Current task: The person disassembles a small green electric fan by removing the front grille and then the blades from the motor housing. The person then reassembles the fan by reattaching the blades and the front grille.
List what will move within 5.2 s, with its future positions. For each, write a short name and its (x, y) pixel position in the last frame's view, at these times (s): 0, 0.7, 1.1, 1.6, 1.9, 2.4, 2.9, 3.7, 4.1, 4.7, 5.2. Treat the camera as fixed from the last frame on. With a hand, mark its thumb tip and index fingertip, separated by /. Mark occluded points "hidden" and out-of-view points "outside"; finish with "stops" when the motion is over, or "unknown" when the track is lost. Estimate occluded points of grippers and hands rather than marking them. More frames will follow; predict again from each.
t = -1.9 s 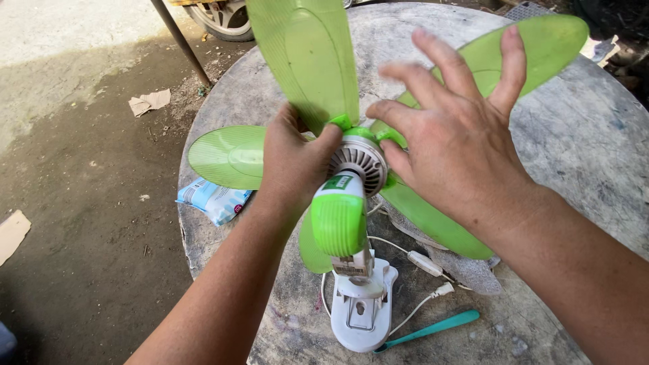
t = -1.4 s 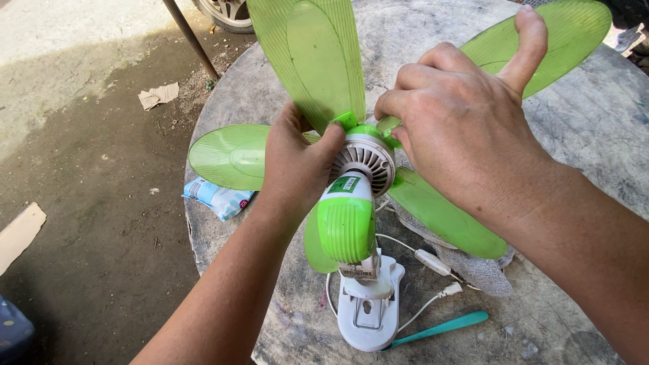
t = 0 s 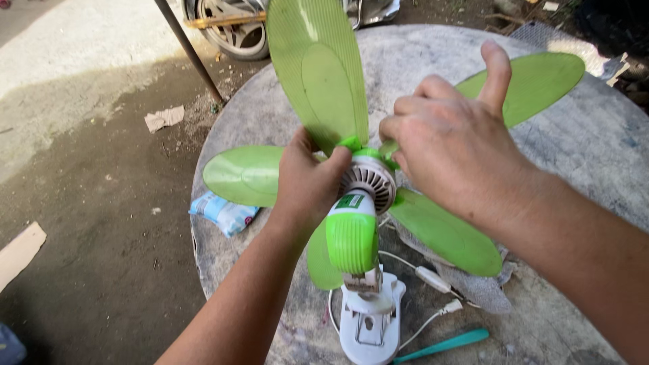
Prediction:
green and white clip fan: (363, 193) (362, 191) (362, 194) (360, 198) (361, 197) (365, 193) (373, 190) (377, 177) (381, 175) (371, 171) (369, 176)
left hand: (344, 151)/(337, 137) (343, 154)/(339, 133) (342, 157)/(337, 137) (343, 158)/(340, 150) (344, 159)/(339, 151) (348, 154)/(339, 141) (384, 168)/(333, 177) (378, 202)/(356, 158) (383, 191)/(361, 138) (383, 196)/(364, 140) (380, 184)/(358, 147)
right hand: (401, 159)/(391, 146) (396, 164)/(382, 152) (402, 166)/(382, 160) (399, 175)/(381, 160) (399, 175)/(380, 159) (402, 175)/(387, 163) (400, 177)/(395, 164) (405, 178)/(410, 168) (407, 185)/(415, 175) (402, 197)/(411, 182) (402, 188)/(408, 181)

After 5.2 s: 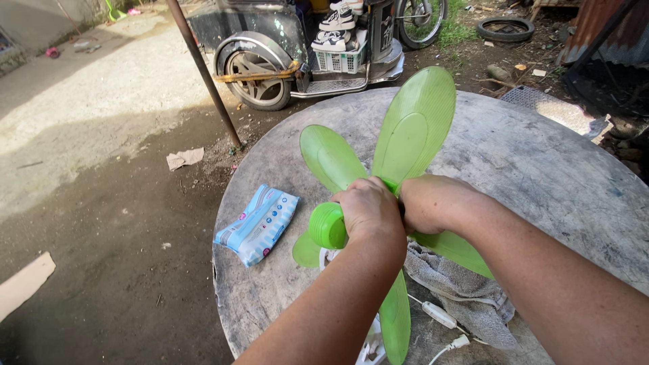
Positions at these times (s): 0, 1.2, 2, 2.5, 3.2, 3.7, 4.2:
green and white clip fan: (380, 215) (365, 221) (353, 162) (372, 239) (382, 279) (392, 252) (379, 190)
left hand: (390, 222)/(370, 189) (373, 235)/(347, 196) (377, 162)/(342, 127) (395, 236)/(356, 222) (393, 228)/(382, 228) (379, 189)/(377, 201) (335, 121)/(347, 134)
right hand: (411, 226)/(415, 220) (400, 203)/(396, 180) (459, 80)/outside (408, 194)/(400, 189) (409, 234)/(396, 227) (449, 183)/(465, 165) (544, 216)/(533, 185)

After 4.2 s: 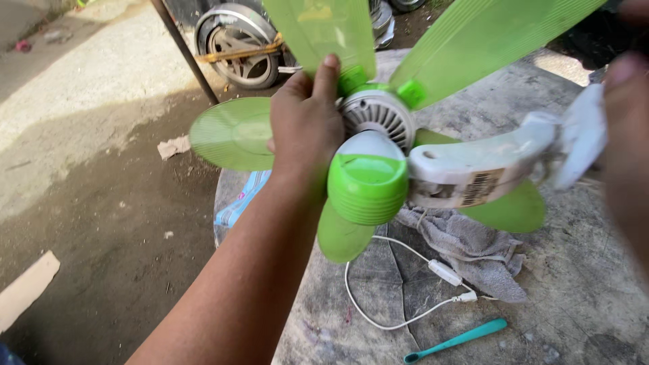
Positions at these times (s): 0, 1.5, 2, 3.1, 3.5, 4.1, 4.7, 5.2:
green and white clip fan: (377, 132) (358, 150) (379, 180) (405, 207) (404, 217) (404, 225) (389, 183) (381, 160)
green plastic fan blade: hidden hidden hidden (417, 301) (409, 307) (408, 305) (434, 269) (427, 249)
left hand: (329, 66)/(341, 83) (384, 46)/(374, 39) (376, 183)/(346, 152) (425, 222)/(373, 214) (427, 242)/(377, 205) (431, 245)/(387, 212) (420, 189)/(373, 174) (408, 161)/(369, 155)
right hand: (545, 131)/(535, 102) (345, 228)/(360, 194) (353, 220)/(352, 198) (410, 233)/(399, 244) (400, 250)/(392, 256) (400, 261)/(395, 268) (417, 204)/(400, 228) (394, 188)/(393, 208)

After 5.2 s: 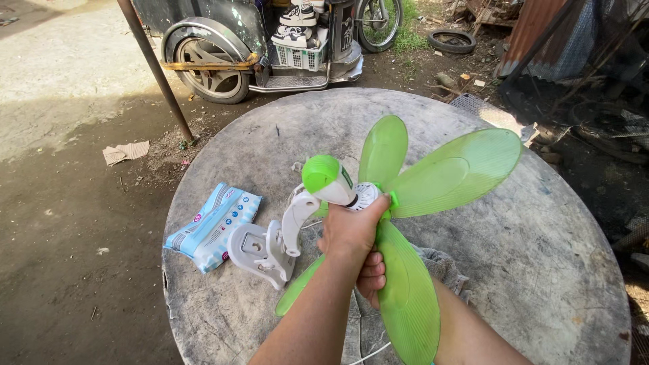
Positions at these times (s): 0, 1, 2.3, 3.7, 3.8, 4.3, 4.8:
green and white clip fan: (357, 200) (294, 204) (352, 209) (329, 195) (337, 192) (357, 190) (368, 196)
green plastic fan blade: (408, 294) (402, 295) (386, 323) stops
left hand: (383, 201)/(345, 194) (301, 184)/(307, 198) (372, 213)/(351, 201) (365, 206)/(306, 163) (365, 208)/(314, 157) (380, 211)/(347, 152) (400, 203)/(385, 167)
right hand: (371, 226)/(371, 247) (418, 238)/(407, 247) (385, 236)/(387, 199) (394, 145)/(392, 121) (406, 153)/(406, 131) (437, 168)/(437, 149) (403, 184)/(391, 155)

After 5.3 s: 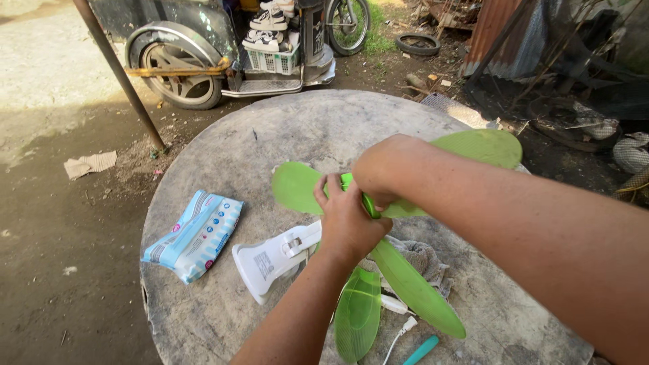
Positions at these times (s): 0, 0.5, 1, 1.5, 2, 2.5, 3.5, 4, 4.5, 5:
green and white clip fan: (355, 200) (358, 210) (356, 207) (354, 271) (347, 276) (344, 271) (348, 272) (347, 273) (339, 280) (343, 285)
left hand: (381, 222)/(372, 184) (383, 232)/(369, 186) (377, 239)/(358, 188) (370, 306)/(371, 253) (355, 312)/(373, 262) (365, 299)/(373, 247) (351, 304)/(362, 255) (352, 308)/(364, 254) (354, 315)/(355, 259) (367, 268)/(336, 248)
right hand: (384, 212)/(378, 194) (381, 216)/(371, 202) (374, 222)/(372, 204) (383, 293)/(384, 279) (367, 303)/(365, 286) (383, 281)/(379, 273) (366, 306)/(367, 308) (365, 307)/(368, 308) (366, 311)/(373, 308) (370, 312)/(373, 301)

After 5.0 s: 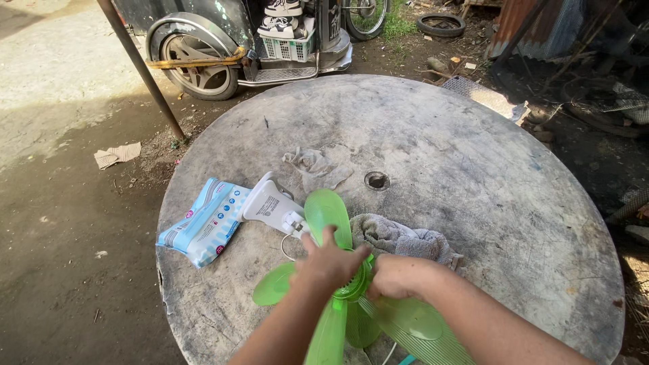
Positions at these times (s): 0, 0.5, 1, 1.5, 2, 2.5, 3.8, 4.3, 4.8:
green and white clip fan: (345, 274) (348, 273) (336, 253) (317, 267) (321, 274) (328, 270) (318, 255) (316, 266) (314, 276)
left hand: (369, 257)/(339, 236) (378, 276)/(351, 236) (357, 253)/(313, 247) (314, 309)/(315, 250) (307, 309)/(325, 256) (323, 300)/(334, 265) (329, 263)/(321, 232) (322, 281)/(312, 245) (323, 295)/(319, 250)
right hand: (371, 301)/(375, 291) (361, 309)/(359, 291) (344, 296)/(342, 287) (333, 288)/(333, 300) (336, 283)/(341, 273) (336, 283)/(333, 289) (346, 249)/(349, 239) (346, 251)/(345, 246) (353, 265)/(363, 254)

